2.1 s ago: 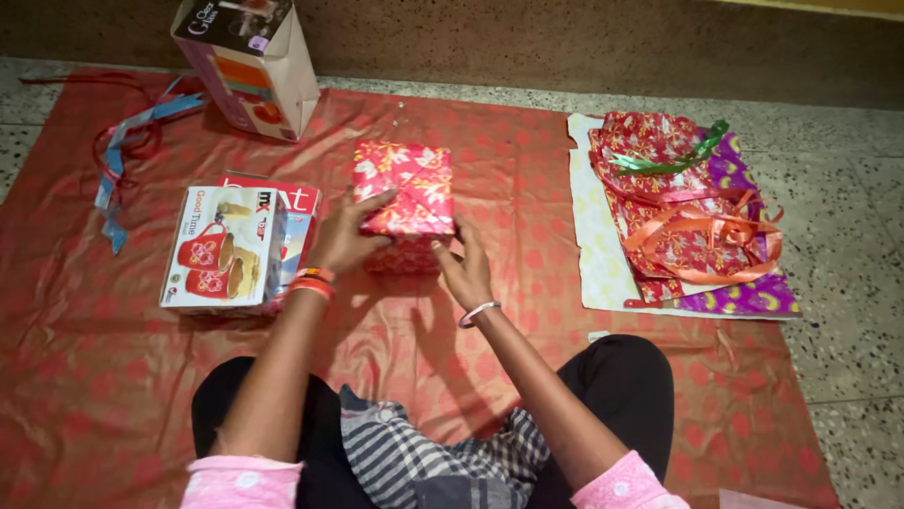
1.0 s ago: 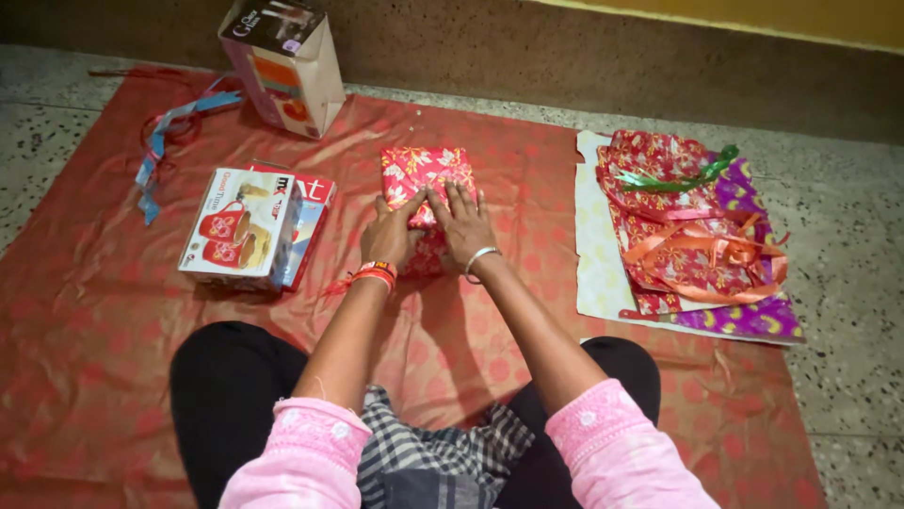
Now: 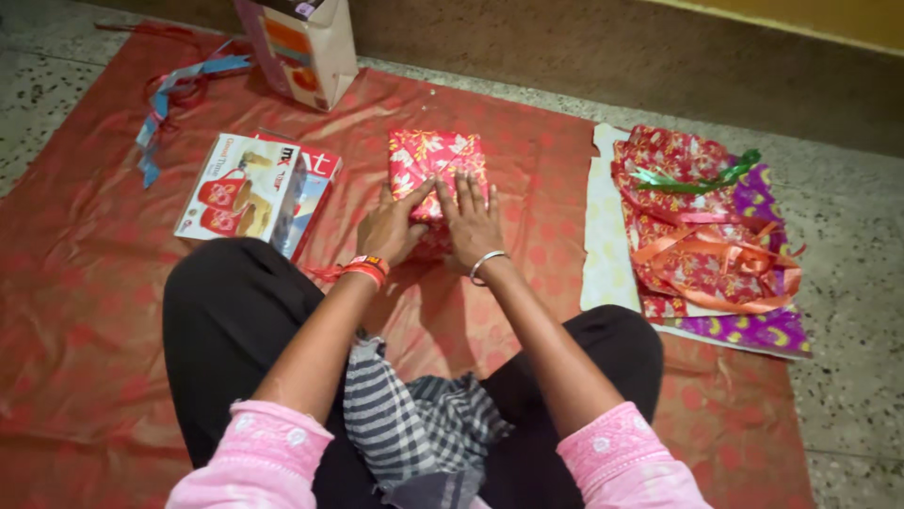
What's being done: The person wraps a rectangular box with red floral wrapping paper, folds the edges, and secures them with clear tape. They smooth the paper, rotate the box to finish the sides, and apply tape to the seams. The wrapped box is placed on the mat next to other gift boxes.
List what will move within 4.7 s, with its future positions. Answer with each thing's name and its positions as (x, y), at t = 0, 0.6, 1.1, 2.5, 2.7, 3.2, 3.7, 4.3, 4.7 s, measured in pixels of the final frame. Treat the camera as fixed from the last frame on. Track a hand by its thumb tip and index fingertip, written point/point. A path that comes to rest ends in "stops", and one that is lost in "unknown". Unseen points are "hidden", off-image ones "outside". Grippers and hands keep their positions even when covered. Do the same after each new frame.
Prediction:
box wrapped in red floral paper: (436, 184) (437, 189) (435, 187) (434, 198) (431, 200) (431, 202) (413, 165) (405, 145) (408, 137)
left hand: (423, 231)/(431, 177) (422, 230)/(435, 179) (424, 239)/(416, 175) (440, 229)/(431, 179) (443, 230)/(438, 178) (429, 157)/(379, 130) (415, 137)/(365, 110) (399, 139)/(411, 118) (397, 134)/(409, 124)
right hand: (448, 257)/(443, 180) (453, 259)/(447, 181) (444, 226)/(444, 165) (427, 175)/(433, 146) (447, 183)/(464, 144) (459, 174)/(461, 145) (453, 144)/(447, 122) (440, 126)/(428, 106) (475, 143)/(464, 133)

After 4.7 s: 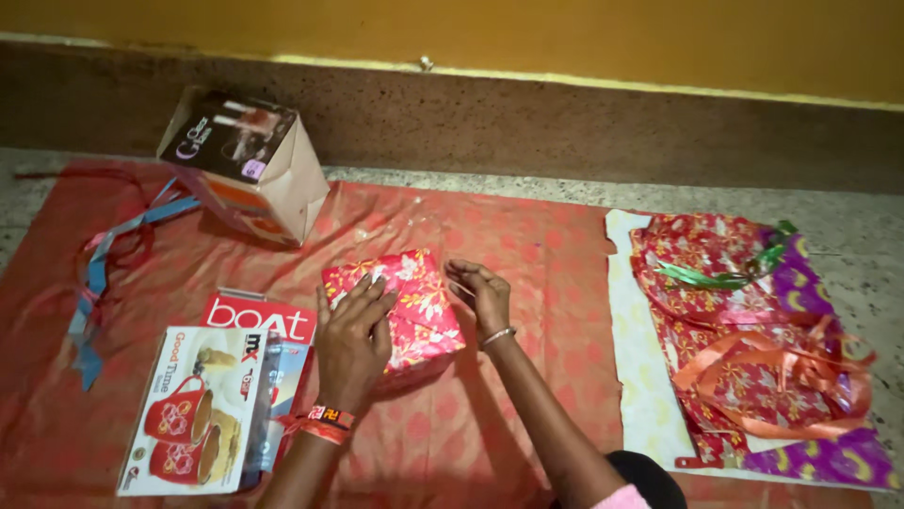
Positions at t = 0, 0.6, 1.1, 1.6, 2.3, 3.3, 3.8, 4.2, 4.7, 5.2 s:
left hand: (380, 313)/(394, 298) (382, 313)/(393, 299) (392, 308)/(392, 291) (411, 380)/(385, 298) (413, 352)/(387, 288) (398, 336)/(391, 297) (397, 372)/(386, 329) (398, 380)/(357, 266) (403, 374)/(367, 279) (372, 318)/(375, 284)
right hand: (470, 274)/(456, 263) (402, 314)/(403, 276) (407, 334)/(405, 293) (422, 325)/(408, 288) (422, 321)/(405, 293) (405, 335)/(394, 290) (408, 331)/(383, 296) (414, 333)/(393, 311) (417, 334)/(409, 304) (422, 333)/(406, 316)

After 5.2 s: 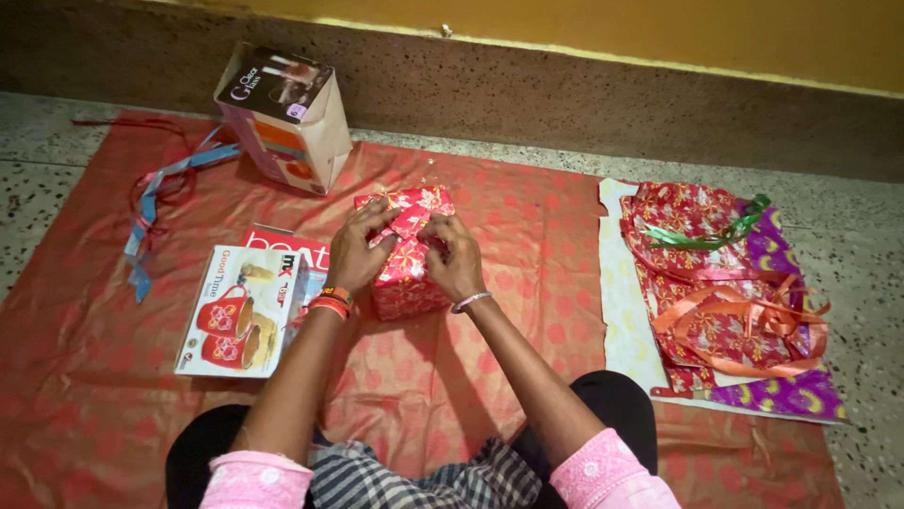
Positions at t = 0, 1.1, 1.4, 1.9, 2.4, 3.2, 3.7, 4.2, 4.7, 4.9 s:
box wrapped in red floral paper: (407, 247) (408, 245) (407, 235) (408, 219) (410, 223) (415, 229) stops
left hand: (393, 238)/(397, 210) (403, 233)/(404, 221) (421, 261)/(404, 223) (423, 245)/(400, 198) (430, 266)/(404, 213) (425, 262)/(409, 227) (435, 269)/(411, 226) (437, 267)/(412, 217) (443, 276)/(414, 221) (442, 277)/(414, 222)
right hand: (437, 251)/(424, 235) (436, 249)/(418, 231) (441, 231)/(427, 217) (478, 227)/(472, 221) (448, 195)/(447, 168) (437, 176)/(438, 164) (440, 168)/(442, 167) (443, 177)/(445, 174) (450, 185)/(449, 170) (442, 183)/(443, 170)

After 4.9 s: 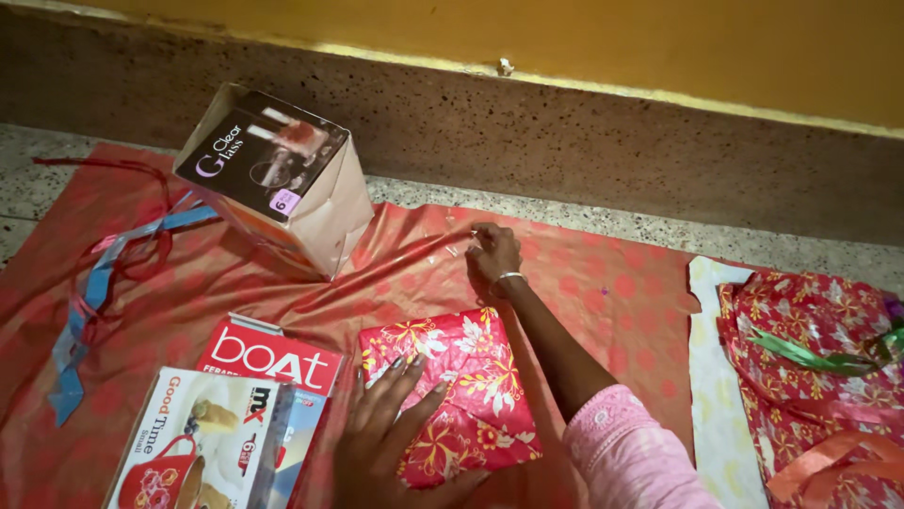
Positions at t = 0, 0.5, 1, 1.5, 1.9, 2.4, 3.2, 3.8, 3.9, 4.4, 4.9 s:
box wrapped in red floral paper: (448, 396) (450, 403) (454, 400) (451, 396) (447, 385) (446, 401) outside outside outside (484, 491) (484, 491)
piece of clear tape: (469, 239) (473, 242) (460, 248) (454, 240) (489, 261) (527, 342) (551, 449) (515, 466) (519, 467) (506, 441) (513, 448)
left hand: (479, 467)/(443, 387) (470, 481)/(440, 394) (474, 480)/(442, 392) (482, 471)/(444, 389) (475, 454)/(437, 375) (475, 478)/(440, 391) outside/(491, 502) outside/(475, 506) outside (469, 437)/(483, 409) (496, 463)/(506, 450)
right hand: (474, 247)/(476, 229) (475, 242)/(480, 233) (466, 249)/(469, 243) (470, 248)/(464, 245) (525, 272)/(498, 266) (497, 392)/(532, 336) (554, 495)/(569, 450) outside/(530, 472) outside/(536, 469) (526, 495)/(531, 461) (536, 487)/(529, 460)

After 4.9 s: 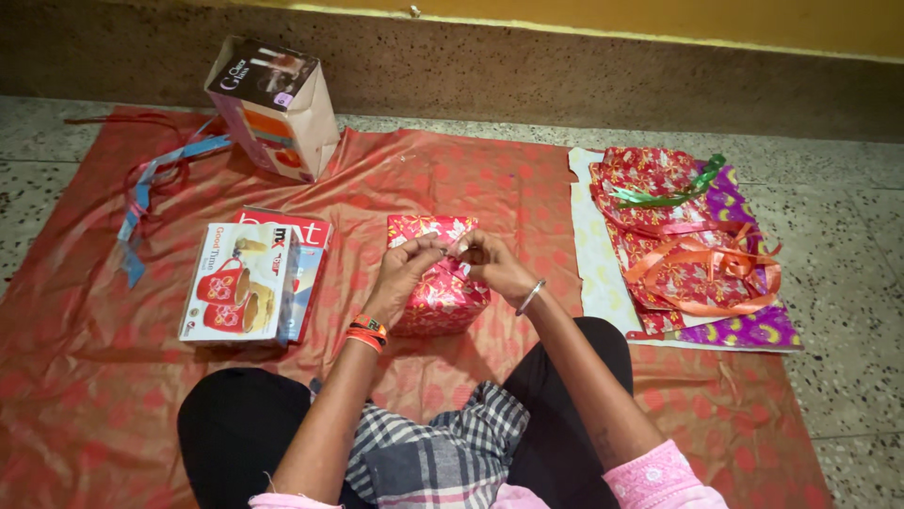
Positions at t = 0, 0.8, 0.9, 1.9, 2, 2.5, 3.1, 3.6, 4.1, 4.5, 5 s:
piece of clear tape: (451, 249) (453, 250) (452, 250) (438, 223) (439, 219) (558, 242) (642, 287) (640, 294) (638, 292) (643, 286) (633, 281)
left hand: (437, 250)/(445, 247) (439, 250)/(441, 243) (439, 251)/(441, 243) (423, 231)/(425, 225) (422, 225)/(425, 218) (540, 240)/(546, 239) (637, 283)/(637, 287) (634, 291)/(633, 295) (632, 290)/(632, 292) (636, 286)/(637, 288) (625, 281)/(627, 281)
right hand: (469, 276)/(461, 251) (470, 274)/(462, 251) (470, 273)/(463, 250) (512, 264)/(508, 249) (512, 265)/(507, 249) (563, 266)/(561, 252) (655, 336)/(659, 333) (645, 328)/(675, 341) (613, 360)/(634, 363) (609, 367)/(618, 370) (617, 368)/(621, 370)

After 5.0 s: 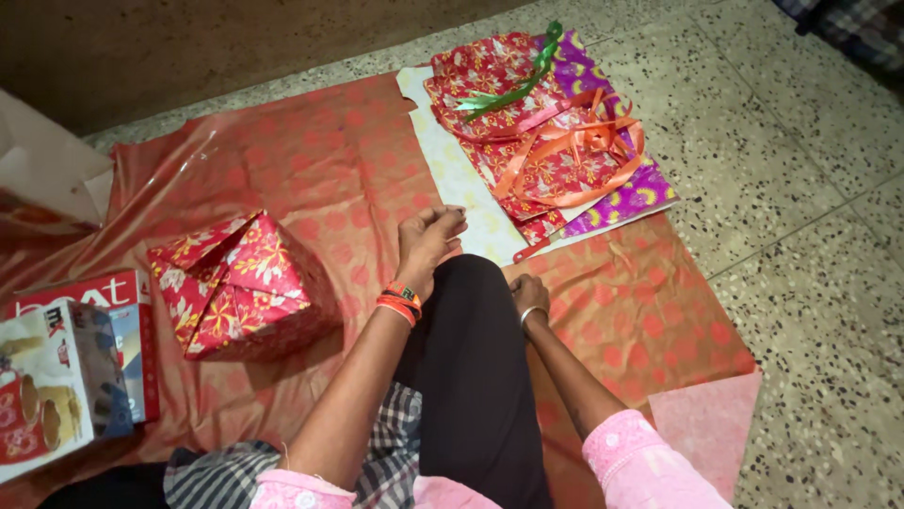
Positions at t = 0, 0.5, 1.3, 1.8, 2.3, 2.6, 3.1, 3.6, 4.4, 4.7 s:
piece of clear tape: (465, 209) (449, 195) (193, 266) (164, 269) (212, 270) (180, 274) (213, 272) (221, 274) (201, 256) (209, 263)
small razor blade: hidden (506, 246) (297, 244) (255, 249) (257, 245) (259, 239) (243, 248) (244, 257) (268, 247) (255, 283)
left hand: (455, 212)/(461, 211) (440, 197)/(447, 197) (165, 268)/(189, 261) (140, 275)/(196, 267) (193, 278)/(234, 263) (164, 280)/(184, 252) (209, 287)/(202, 276) (212, 288)/(216, 287) (182, 279)/(190, 269) (194, 286)/(199, 274)
right hand: (510, 289)/(515, 289) (509, 235)/(519, 228) (308, 255)/(303, 229) (273, 258)/(273, 254) (269, 252)/(271, 248) (272, 247)/(273, 243) (258, 251)/(260, 247) (258, 258)/(262, 255) (277, 260)/(280, 252) (264, 299)/(274, 288)

